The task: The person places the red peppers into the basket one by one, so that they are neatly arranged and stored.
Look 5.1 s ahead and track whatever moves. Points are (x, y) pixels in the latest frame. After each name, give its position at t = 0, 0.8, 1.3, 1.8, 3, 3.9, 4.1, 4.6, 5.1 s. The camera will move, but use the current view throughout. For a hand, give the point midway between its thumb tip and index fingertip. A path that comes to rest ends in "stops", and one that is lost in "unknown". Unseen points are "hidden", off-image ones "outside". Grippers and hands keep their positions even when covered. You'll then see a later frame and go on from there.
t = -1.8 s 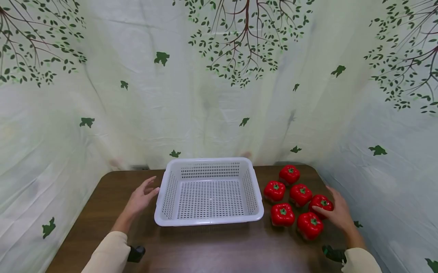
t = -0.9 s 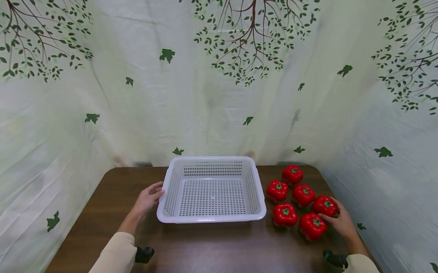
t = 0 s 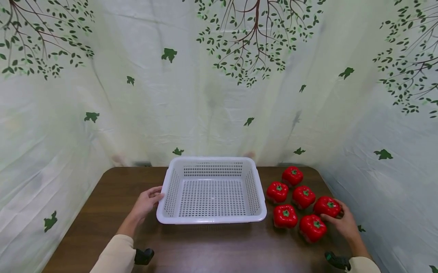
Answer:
red bell pepper: (327, 208) (328, 192) (310, 181) (286, 173) (244, 169) (221, 171) (215, 170) (200, 174) (191, 177)
right hand: (322, 206) (323, 190) (305, 179) (281, 172) (239, 167) (216, 169) (211, 169) (196, 172) (187, 174)

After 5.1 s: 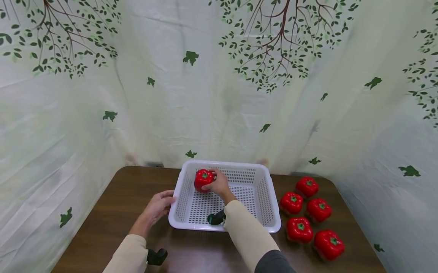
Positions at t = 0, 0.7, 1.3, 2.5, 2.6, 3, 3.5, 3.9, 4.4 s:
right hand: (200, 178) (195, 177) (198, 176) (233, 179) (238, 181) (258, 188) (290, 199) (312, 211) (318, 223)

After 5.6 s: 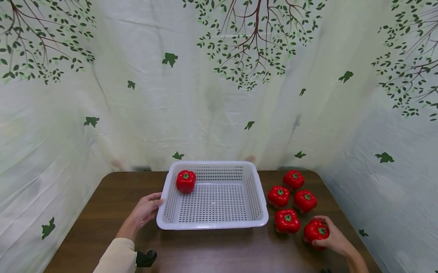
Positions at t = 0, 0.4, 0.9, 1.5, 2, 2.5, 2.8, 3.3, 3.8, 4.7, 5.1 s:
red bell pepper: (316, 233) (317, 230) (318, 227) (318, 211) (310, 199) (294, 188) (284, 184) (266, 178) (254, 175) (229, 178) (223, 178)
right hand: (307, 228) (309, 226) (312, 223) (313, 205) (306, 194) (289, 183) (278, 180) (262, 175) (250, 172) (224, 174) (218, 176)

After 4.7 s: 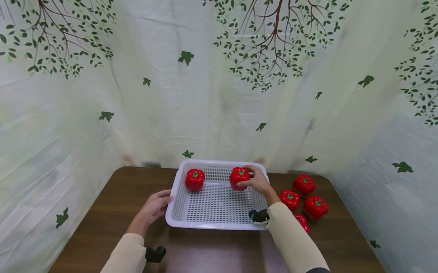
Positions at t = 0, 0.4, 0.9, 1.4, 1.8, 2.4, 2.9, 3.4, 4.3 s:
red bell pepper: (240, 179) (233, 179) (225, 180) (219, 180) (214, 181) stops
right hand: (234, 175) (227, 176) (219, 177) (213, 177) (209, 178) (208, 178) (214, 175) (229, 174) (262, 184)

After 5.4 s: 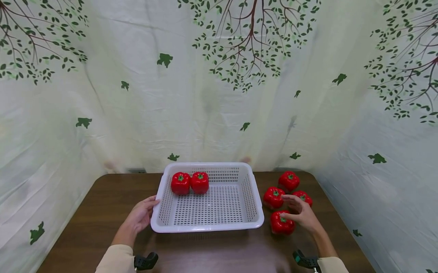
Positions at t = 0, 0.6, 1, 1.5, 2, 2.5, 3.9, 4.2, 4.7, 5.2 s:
red bell pepper: (282, 223) (282, 223) (282, 222) (283, 222) (282, 217) (281, 212) (278, 196) (274, 190) (263, 182) (252, 178)
right hand: (275, 204) (276, 214) (276, 217) (276, 217) (276, 212) (275, 207) (274, 191) (270, 185) (260, 177) (248, 173)

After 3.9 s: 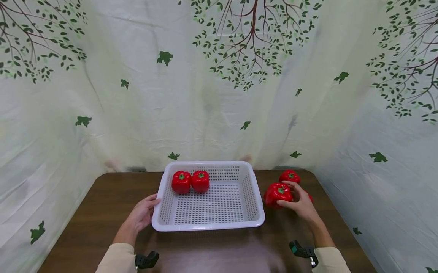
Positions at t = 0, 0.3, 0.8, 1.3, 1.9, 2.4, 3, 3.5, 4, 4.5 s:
red bell pepper: (279, 195) (275, 189) (264, 181) (253, 177) (242, 177) (230, 177) (224, 179) (221, 181) stops
right hand: (275, 190) (271, 184) (261, 176) (249, 172) (237, 172) (224, 173) (218, 174) (216, 177) stops

